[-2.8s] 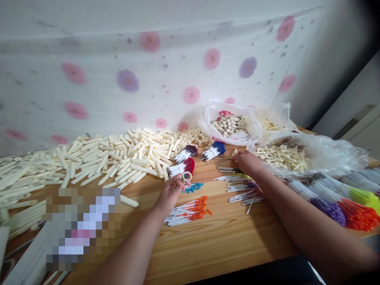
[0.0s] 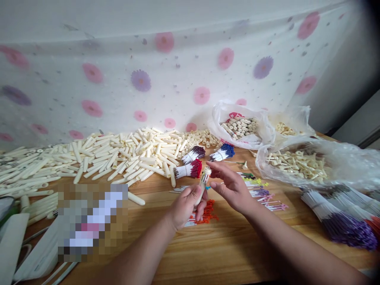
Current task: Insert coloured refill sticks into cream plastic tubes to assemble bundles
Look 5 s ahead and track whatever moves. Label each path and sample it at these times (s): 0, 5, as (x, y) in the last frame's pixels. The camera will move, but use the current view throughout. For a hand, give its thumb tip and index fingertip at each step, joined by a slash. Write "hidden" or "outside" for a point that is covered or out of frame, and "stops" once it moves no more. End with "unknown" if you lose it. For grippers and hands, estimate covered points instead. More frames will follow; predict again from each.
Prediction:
small bunch of green refills: (246, 175) (230, 170)
right hand: (210, 184)/(206, 163) (238, 173)/(236, 172)

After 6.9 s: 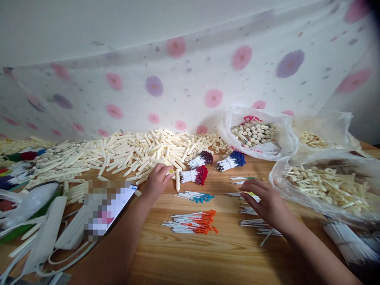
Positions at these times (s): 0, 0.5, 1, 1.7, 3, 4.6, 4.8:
cream slotted pen tube: (169, 173) (177, 181) (174, 179) (202, 199) (218, 217) (209, 206) (209, 206)
small cream spring insert: hidden hidden hidden (213, 197) (228, 217) hidden hidden
left hand: (171, 173)/(174, 169) (183, 182)/(183, 178) (179, 182)/(182, 173) (205, 204)/(208, 196) (220, 221)/(216, 225) (214, 211)/(215, 214) (213, 210)/(216, 211)
right hand: (244, 193)/(239, 191) (220, 156)/(218, 154) (207, 152)/(208, 148) (207, 203)/(208, 198) (224, 200)/(208, 175) (212, 196)/(218, 199) (212, 195)/(217, 198)

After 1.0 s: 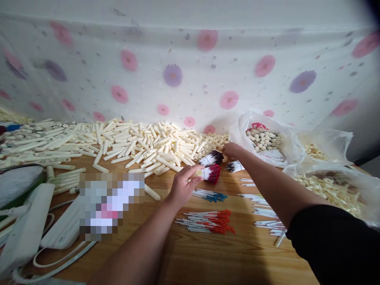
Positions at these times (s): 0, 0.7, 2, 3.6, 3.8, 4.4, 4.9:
cream slotted pen tube: (196, 173) (227, 196) (242, 216) (231, 204) (231, 204) (231, 204) (230, 201)
small cream spring insert: hidden (240, 195) (253, 216) hidden hidden hidden hidden
left hand: (203, 177)/(204, 168) (229, 202)/(231, 195) (245, 220)/(240, 224) (239, 210)/(238, 213) (237, 209)/(238, 210) (238, 208)/(236, 216) (235, 207)/(231, 212)
right hand: (218, 151)/(218, 147) (236, 201)/(234, 196) (267, 197)/(240, 172) (234, 194)/(239, 198) (235, 194)/(239, 197) (235, 195)/(236, 197) (238, 195)/(238, 192)

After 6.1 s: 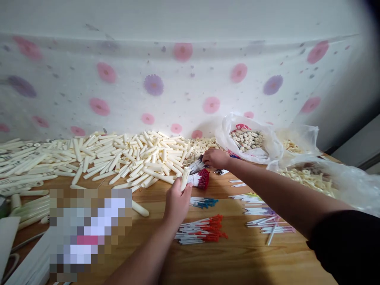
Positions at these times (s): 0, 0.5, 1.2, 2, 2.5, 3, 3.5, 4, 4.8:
cream slotted pen tube: (184, 180) (184, 180) (184, 178) (204, 191) (208, 195) (208, 202) (214, 212) (216, 203) (214, 198)
dark brown refill stick: hidden hidden hidden (219, 191) (221, 199) (258, 204) (248, 214) (230, 206) hidden
left hand: (190, 183)/(189, 188) (190, 183)/(189, 188) (188, 183)/(187, 186) (214, 198)/(209, 200) (220, 206)/(214, 209) (216, 205)/(210, 208) (222, 213)/(218, 211) (215, 206)/(218, 196) (213, 201)/(213, 193)
right hand: (206, 162)/(205, 163) (203, 163)/(202, 163) (214, 166)/(203, 165) (225, 192)/(224, 190) (225, 201)/(222, 197) (293, 204)/(291, 199) (257, 222)/(257, 230) (238, 208)/(234, 210) (230, 200)/(227, 200)

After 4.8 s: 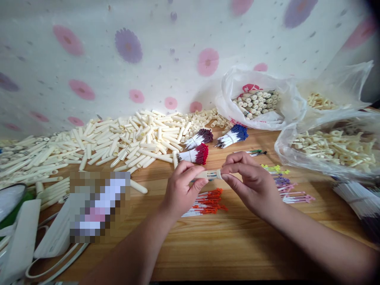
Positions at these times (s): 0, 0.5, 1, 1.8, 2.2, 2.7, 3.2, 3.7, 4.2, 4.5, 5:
cream slotted pen tube: (206, 175) (204, 171) (192, 168) (198, 173) (198, 176) (198, 175) (198, 188) (201, 186) (204, 180) (204, 177) (207, 176)
red refill stick: hidden hidden hidden (205, 180) (213, 173) (213, 172) (263, 213) (227, 195) (231, 185) (217, 179) hidden
left hand: (206, 178)/(206, 170) (201, 173)/(202, 167) (180, 169)/(190, 160) (193, 175)/(199, 170) (210, 182)/(207, 186) (211, 181)/(208, 184) (209, 179)/(208, 179) (211, 179)/(212, 180) (215, 189)/(208, 173) (209, 184)/(209, 168) (208, 179)/(206, 169)
right hand: (223, 175)/(220, 176) (224, 171)/(217, 170) (205, 148)/(205, 150) (220, 168)/(218, 171) (218, 177)/(213, 171) (214, 177)/(213, 173) (276, 237)/(276, 234) (243, 206)/(229, 213) (239, 191)/(232, 190) (229, 184)/(217, 181) (224, 177)/(222, 180)

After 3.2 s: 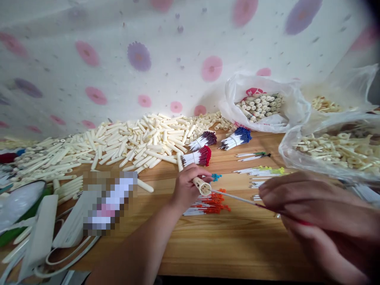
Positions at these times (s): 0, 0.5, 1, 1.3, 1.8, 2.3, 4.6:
cream slotted pen tube: (202, 186) (205, 185) (208, 179) (208, 176) (211, 175) (205, 168) (202, 180)
red refill stick: (261, 206) (228, 189) (233, 181) (220, 177) hidden hidden hidden
left hand: (213, 178)/(212, 178) (215, 178)/(215, 180) (218, 188)/(212, 173) (213, 183)/(213, 167) (211, 178)/(209, 169) (202, 170)/(201, 166) (207, 177)/(208, 176)
right hand: (273, 227)/(272, 223) (243, 200)/(230, 204) (240, 188)/(233, 185) (231, 182)/(220, 179) (227, 176)/(225, 179) (225, 169)/(220, 170) (275, 187)/(271, 182)

